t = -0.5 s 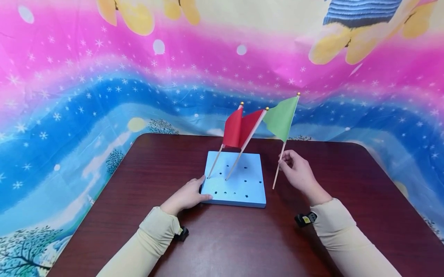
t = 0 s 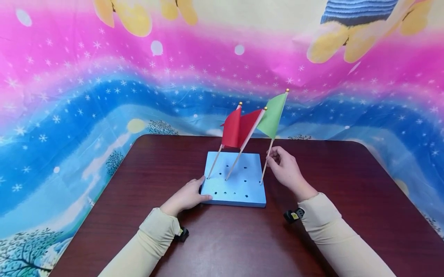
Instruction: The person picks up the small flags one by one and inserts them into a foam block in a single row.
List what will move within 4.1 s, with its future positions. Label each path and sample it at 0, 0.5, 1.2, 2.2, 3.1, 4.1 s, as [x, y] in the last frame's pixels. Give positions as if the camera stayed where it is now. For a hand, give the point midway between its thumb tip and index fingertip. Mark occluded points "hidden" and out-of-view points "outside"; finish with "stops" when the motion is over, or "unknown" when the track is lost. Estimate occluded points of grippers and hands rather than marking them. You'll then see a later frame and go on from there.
small green flag on a wooden stick: [273, 129] [265, 129] [258, 132] [254, 136] [255, 140] [255, 140]
right hand: [270, 157] [262, 156] [254, 156] [252, 160] [251, 164] unknown

